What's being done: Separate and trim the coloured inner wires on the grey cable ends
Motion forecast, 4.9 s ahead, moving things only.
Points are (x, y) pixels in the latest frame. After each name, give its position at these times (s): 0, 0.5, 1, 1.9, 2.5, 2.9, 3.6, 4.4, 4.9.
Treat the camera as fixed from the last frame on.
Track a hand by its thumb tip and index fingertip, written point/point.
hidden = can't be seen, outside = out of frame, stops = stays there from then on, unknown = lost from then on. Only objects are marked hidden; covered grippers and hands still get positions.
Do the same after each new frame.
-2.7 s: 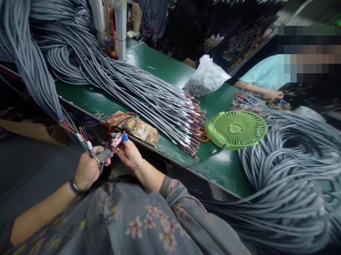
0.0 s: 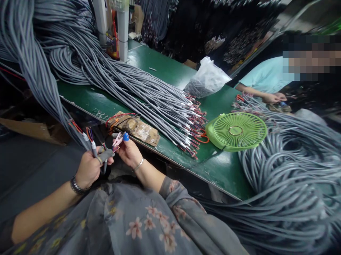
grey cables with coloured wire ends: (95, 150) (99, 158) (94, 155) (92, 155) (95, 146) (98, 147) (95, 153) (96, 147) (92, 150)
left hand: (118, 151)/(109, 156) (119, 162)/(110, 168) (114, 158)/(108, 164) (113, 156)/(104, 161) (117, 154)/(108, 159) (119, 155)/(110, 161) (118, 158)/(108, 165) (119, 153)/(110, 158) (115, 154)/(107, 159)
right hand: (119, 126)/(113, 138) (106, 155)/(115, 157) (110, 152)/(115, 155) (107, 154)/(115, 157) (119, 133)/(120, 145) (120, 127)/(115, 140) (120, 127)/(114, 141) (119, 127)/(114, 138) (116, 132)/(116, 142)

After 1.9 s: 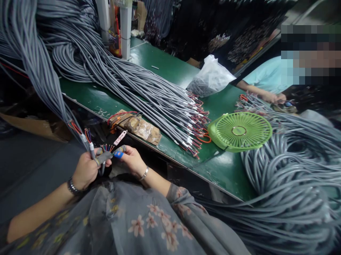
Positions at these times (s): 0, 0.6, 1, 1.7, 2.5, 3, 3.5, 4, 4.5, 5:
grey cables with coloured wire ends: (93, 152) (97, 144) (99, 144) (97, 151) (98, 144) (93, 148) (96, 145) (93, 151) stops
right hand: (108, 152)/(117, 155) (121, 131)/(121, 143) (122, 125)/(116, 138) (121, 126)/(116, 139) (120, 125)/(116, 136) (118, 130)/(117, 140) (121, 125)/(116, 138) (124, 125)/(117, 138) (119, 127)/(114, 137) (124, 123)/(114, 136)

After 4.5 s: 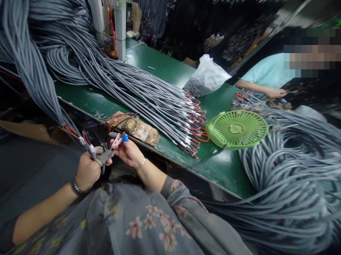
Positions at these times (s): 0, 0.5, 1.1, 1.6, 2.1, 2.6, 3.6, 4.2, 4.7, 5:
grey cables with coloured wire ends: (93, 153) (92, 154) (90, 151) (92, 153) (93, 158) (109, 168) (90, 168) (94, 160) (86, 157) (89, 158)
left hand: (116, 153)/(106, 158) (113, 154)/(104, 159) (112, 150)/(104, 155) (113, 152)/(105, 157) (114, 161)/(112, 156) unknown
right hand: (116, 129)/(112, 139) (122, 125)/(112, 138) (115, 131)/(114, 142) (118, 128)/(114, 140) (118, 147)/(119, 153) (111, 170)/(118, 172) (104, 171)/(114, 171) (101, 162)/(112, 158) (98, 164)/(111, 161) (98, 165)/(110, 159)

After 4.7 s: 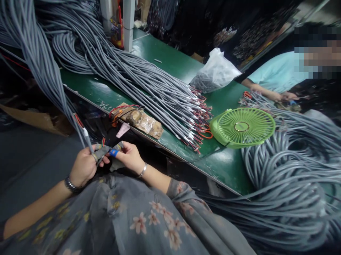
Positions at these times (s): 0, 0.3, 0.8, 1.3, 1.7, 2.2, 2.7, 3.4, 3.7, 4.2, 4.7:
grey cables with coloured wire ends: (91, 145) (93, 147) (97, 147) (90, 148) (98, 150) (95, 148) (97, 149) (91, 149) (89, 149) (92, 150) (97, 153)
left hand: (113, 150)/(105, 152) (113, 153)/(106, 157) (115, 157)/(109, 160) (111, 153)/(104, 155) (116, 157)/(108, 162) (117, 154)/(108, 159) (117, 155)/(108, 159) (111, 152)/(105, 154) (110, 153)/(103, 155) (114, 155)/(106, 159) (115, 158)/(108, 163)
right hand: (102, 152)/(114, 151) (102, 154)/(113, 149) (105, 149)/(115, 151) (112, 143)/(121, 148) (102, 153)/(113, 150) (104, 149)/(115, 150) (106, 145)/(116, 148) (103, 150)/(115, 152) (105, 148)/(115, 152) (112, 138)/(118, 147) (111, 138)/(121, 145)

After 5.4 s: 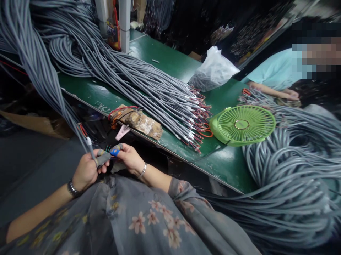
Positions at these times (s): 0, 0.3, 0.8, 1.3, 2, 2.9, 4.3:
grey cables with coloured wire ends: (92, 152) (87, 149) (97, 139) (100, 139) (97, 143) (94, 143) (100, 144)
left hand: (113, 157)/(106, 161) (110, 156)/(103, 158) (120, 147)/(112, 151) (121, 148)/(113, 153) (120, 147)/(113, 152) (119, 147)/(110, 151) (120, 146)/(111, 149)
right hand: (102, 150)/(113, 152) (120, 131)/(121, 143) (122, 121)/(119, 136) (122, 119)/(117, 132) (121, 122)/(116, 132) (124, 123)/(119, 135) (119, 122)/(117, 130)

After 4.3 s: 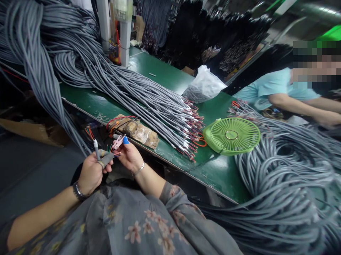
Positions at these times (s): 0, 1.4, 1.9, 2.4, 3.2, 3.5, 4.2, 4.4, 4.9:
grey cables with coloured wire ends: (97, 152) (103, 163) (91, 160) (89, 154) (97, 147) (94, 156) (95, 150) (96, 150) (97, 162)
left hand: (117, 155)/(108, 158) (120, 171)/(113, 172) (114, 162)/(107, 165) (115, 160)/(105, 161) (117, 156)/(111, 158) (117, 161)/(109, 163) (116, 156)/(109, 158) (117, 157)/(110, 159) (117, 166)/(108, 170)
right hand: (117, 131)/(115, 139) (106, 161)/(116, 162) (105, 160)/(115, 162) (120, 134)/(117, 149) (119, 131)/(116, 142) (119, 131)/(116, 143) (118, 131)/(118, 143) (118, 131)/(117, 142) (104, 157)/(113, 159)

